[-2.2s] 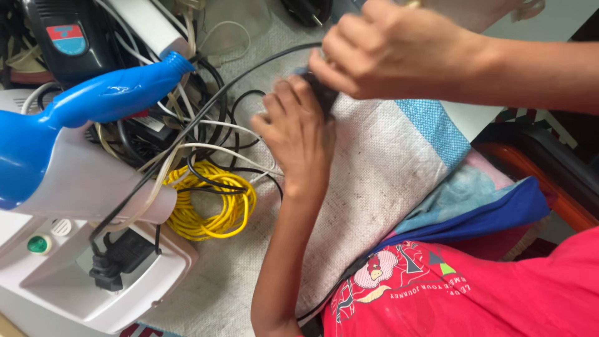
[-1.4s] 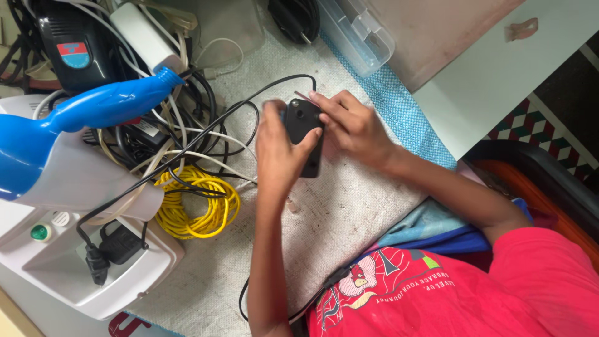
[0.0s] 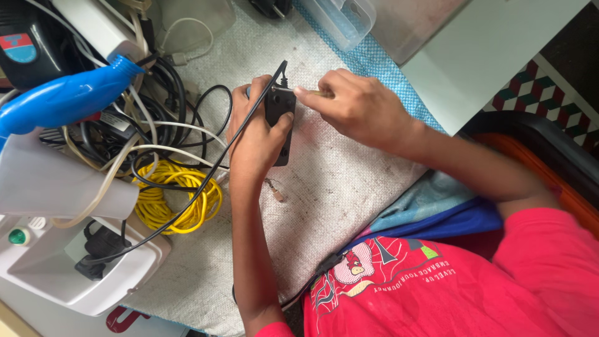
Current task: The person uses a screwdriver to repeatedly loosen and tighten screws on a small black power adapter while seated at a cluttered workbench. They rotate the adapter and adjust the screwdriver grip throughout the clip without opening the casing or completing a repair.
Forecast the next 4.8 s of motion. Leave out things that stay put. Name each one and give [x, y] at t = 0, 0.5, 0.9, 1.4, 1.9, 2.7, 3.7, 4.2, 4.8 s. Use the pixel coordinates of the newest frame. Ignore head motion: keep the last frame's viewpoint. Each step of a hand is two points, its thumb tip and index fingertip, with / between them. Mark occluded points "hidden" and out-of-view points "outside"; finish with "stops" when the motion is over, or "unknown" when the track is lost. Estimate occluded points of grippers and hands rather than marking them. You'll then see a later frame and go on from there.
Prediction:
black and blue corded power adapter: [278, 124] [278, 109] [284, 108] [275, 124] [269, 124] [269, 125] [265, 122] [268, 120] [267, 117]
amber-handled screwdriver: [329, 95] [335, 88] [336, 101] [337, 115] [322, 124] [316, 122] [320, 113] [330, 104] hidden
left hand: [288, 117]/[267, 79] [290, 105]/[272, 79] [291, 108]/[278, 78] [289, 120]/[273, 85] [280, 117]/[260, 86] [280, 117]/[260, 86] [276, 118]/[258, 84] [277, 119]/[262, 86] [279, 113]/[260, 84]
right hand: [320, 104]/[296, 90] [313, 96]/[317, 78] [320, 94]/[294, 87] [317, 90]/[294, 88] [313, 109]/[289, 103] [303, 108]/[280, 100] [302, 98]/[282, 92] [309, 99]/[287, 97] [307, 105]/[280, 95]

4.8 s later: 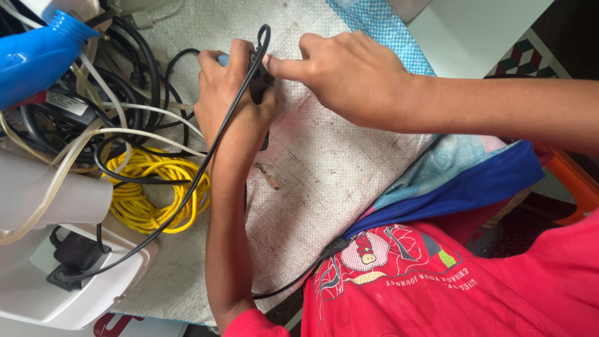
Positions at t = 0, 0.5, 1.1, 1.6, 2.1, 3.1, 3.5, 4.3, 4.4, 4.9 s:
black and blue corded power adapter: [257, 92] [264, 88] [255, 85] [254, 86] [253, 92] [261, 119] [270, 90] [286, 97] [294, 95] [294, 93]
amber-handled screwdriver: hidden hidden [326, 92] [318, 63] [333, 45] [288, 0] outside [440, 13] [458, 22] outside
left hand: [271, 86]/[248, 51] [268, 95]/[255, 58] [263, 89]/[250, 56] [265, 79]/[247, 53] [268, 76]/[244, 56] [279, 98]/[252, 42] [270, 56]/[235, 28] [286, 94]/[232, 60] [292, 95]/[239, 57] [292, 94]/[239, 41]
right hand: [305, 75]/[272, 64] [287, 72]/[272, 66] [292, 69]/[276, 69] [293, 72]/[278, 64] [292, 68]/[281, 54] [275, 46]/[283, 17] [262, 7]/outside [395, 45]/[348, 27] [428, 46]/[370, 19] [263, 17]/[263, 11]

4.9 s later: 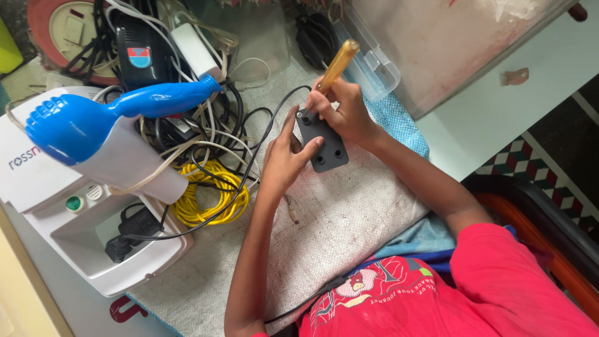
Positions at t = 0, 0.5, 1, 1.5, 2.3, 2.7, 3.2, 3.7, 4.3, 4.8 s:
black and blue corded power adapter: [322, 139] [323, 140] [323, 139] [314, 142] [324, 145] [324, 147] [324, 142] [313, 156] [299, 133] [300, 133]
amber-handled screwdriver: [329, 78] [333, 86] [303, 88] [303, 89] [304, 86] [308, 86] [315, 84] [324, 109] [344, 64] [310, 108]
left hand: [320, 144]/[293, 106] [322, 144]/[296, 104] [321, 142]/[294, 105] [293, 91]/[289, 72] [305, 89]/[295, 66] [313, 87]/[304, 63] [318, 88]/[312, 67] [319, 121]/[321, 103] [320, 155]/[282, 123] [322, 149]/[283, 134]
right hand: [314, 93]/[314, 91] [314, 97]/[318, 92] [294, 101]/[300, 86] [295, 106]/[299, 88] [308, 140]/[316, 92] [309, 143]/[315, 98] [309, 137]/[318, 98] [323, 127]/[300, 83] [363, 25]/[356, 25] [304, 113]/[316, 78]

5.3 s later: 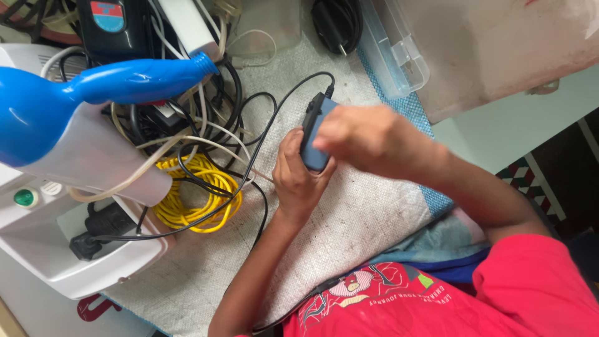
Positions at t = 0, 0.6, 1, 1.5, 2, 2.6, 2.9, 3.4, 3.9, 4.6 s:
black and blue corded power adapter: [319, 132] [328, 149] [315, 138] [318, 134] [338, 134] [345, 134] [350, 139] [348, 149] [343, 147] [348, 137]
amber-handled screwdriver: [340, 130] [339, 145] [374, 147] [365, 186] [442, 140] [429, 134] [426, 135] [408, 139] [430, 97] [447, 164]
left hand: [338, 154]/[301, 133] [343, 162]/[310, 135] [320, 162]/[327, 145] [312, 156]/[314, 134] [327, 173]/[345, 150] [334, 179]/[343, 159] [331, 179]/[326, 150] [326, 185]/[314, 148] [312, 178]/[315, 140] [334, 161]/[322, 157]
right hand: [323, 152]/[328, 137] [334, 158]/[343, 138] [375, 141]/[397, 118] [372, 198]/[383, 193] [469, 146]/[501, 136] [441, 133]/[471, 131] [429, 125]/[457, 126] [405, 124]/[426, 129] [444, 73]/[455, 65] [476, 137]/[491, 130]

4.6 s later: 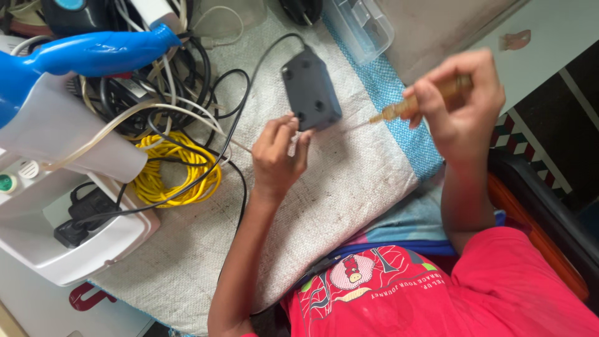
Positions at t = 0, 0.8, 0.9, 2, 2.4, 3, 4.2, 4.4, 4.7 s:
black and blue corded power adapter: [311, 91] [294, 74] [294, 74] [294, 74] [294, 74] [268, 60] [301, 92] [301, 95] [291, 101]
amber-handled screwdriver: [408, 108] [359, 105] [358, 111] [329, 81] [393, 94] [410, 320] [392, 84] [407, 78] [403, 76]
left hand: [305, 126]/[294, 122] [291, 107]/[277, 114] [291, 107]/[277, 114] [293, 107]/[279, 117] [290, 107]/[276, 100] [285, 86]/[252, 63] [332, 151]/[317, 139] [341, 104]/[313, 64] [316, 110]/[317, 76]
right hand: [430, 74]/[447, 68] [372, 124]/[402, 118] [370, 127]/[399, 122] [330, 92]/[350, 92] [414, 83]/[442, 80] [431, 123]/[456, 109] [418, 76]/[431, 60] [443, 78]/[447, 64] [437, 80]/[447, 65]

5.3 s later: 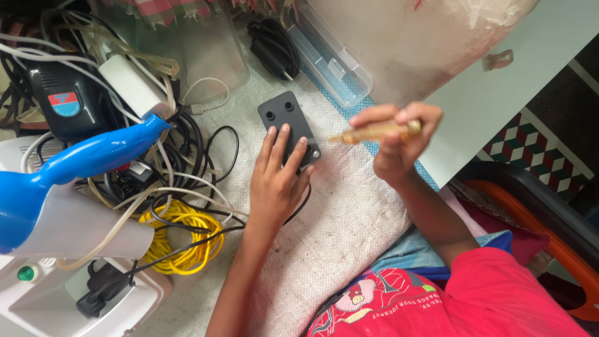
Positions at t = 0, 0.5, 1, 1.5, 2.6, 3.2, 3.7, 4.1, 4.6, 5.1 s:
black and blue corded power adapter: [288, 129] [277, 117] [276, 116] [279, 117] [277, 122] [272, 125] [280, 128] [272, 127] [273, 129] [289, 146]
amber-handled screwdriver: [365, 135] [354, 143] [344, 136] [338, 127] [325, 118] [336, 115] [335, 129] [345, 127] [358, 124] [363, 143]
left hand: [310, 167]/[305, 139] [300, 153]/[296, 126] [299, 153]/[294, 127] [305, 153]/[294, 123] [304, 150]/[240, 95] [299, 149]/[247, 97] [303, 158]/[237, 98] [299, 152]/[242, 101] [302, 154]/[248, 106] [318, 176]/[283, 108]
right hand: [394, 140]/[402, 116] [363, 150]/[384, 134] [351, 146]/[364, 121] [331, 133]/[344, 106] [336, 129]/[332, 120] [350, 125]/[346, 113] [333, 127]/[340, 121] [332, 126]/[334, 121] [327, 152]/[334, 147] [350, 163]/[346, 151]

